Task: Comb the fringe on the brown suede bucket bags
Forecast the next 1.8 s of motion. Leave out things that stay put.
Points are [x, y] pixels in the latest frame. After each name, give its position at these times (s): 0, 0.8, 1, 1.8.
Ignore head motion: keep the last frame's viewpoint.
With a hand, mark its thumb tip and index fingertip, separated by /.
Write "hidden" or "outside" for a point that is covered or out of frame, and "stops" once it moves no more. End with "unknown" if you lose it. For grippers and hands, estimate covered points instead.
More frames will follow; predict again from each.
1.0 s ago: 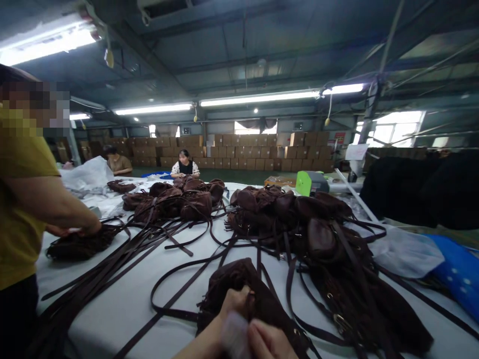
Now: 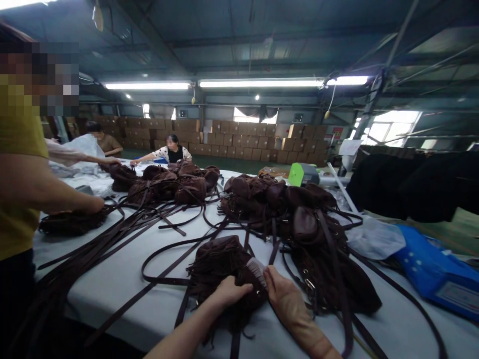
pale lilac plastic comb: [258, 272] [252, 271] [245, 295] [237, 312]
brown suede fringed bucket bag: [223, 276] [220, 275] [216, 277] [216, 284]
left hand: [255, 289]/[248, 287] [247, 275]/[250, 251] [248, 268]/[248, 272] [222, 255]/[221, 269]
right hand: [267, 271]/[264, 277] [252, 260]/[243, 254] [256, 287]/[243, 278] [250, 314]/[238, 295]

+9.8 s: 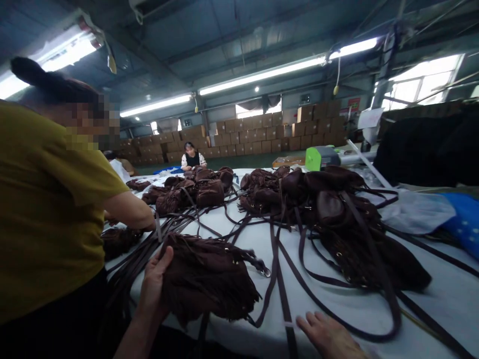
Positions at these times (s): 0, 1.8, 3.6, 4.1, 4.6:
pale lilac plastic comb: [292, 325] [239, 270] hidden [308, 282] [296, 284]
brown suede fringed bucket bag: [208, 277] [244, 308] hidden hidden [200, 342]
left hand: [182, 251]/[184, 243] [240, 284]/[242, 289] unknown
right hand: [317, 331]/[295, 324] [251, 281]/[240, 262] [320, 317]/[302, 302] [309, 294]/[297, 289] [297, 284]/[291, 286]

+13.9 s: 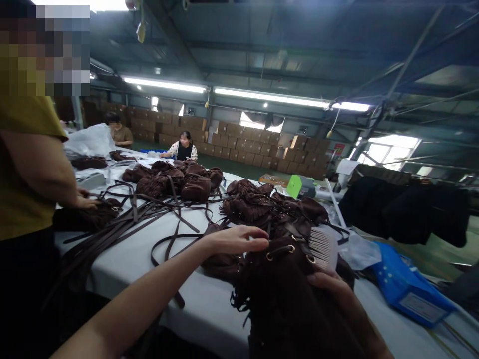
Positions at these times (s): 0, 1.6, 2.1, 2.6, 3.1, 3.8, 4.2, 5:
pale lilac plastic comb: [323, 249] [242, 277] [238, 258] [236, 244] [271, 282] [225, 311] [247, 246] [239, 254]
brown suede fringed bucket bag: [288, 299] [217, 305] [213, 299] [209, 294] [213, 279] [222, 304] [235, 279] [226, 261]
left hand: [264, 247]/[263, 246] [229, 254]/[234, 245] unknown
right hand: [308, 275]/[290, 259] [246, 271]/[239, 273] unknown

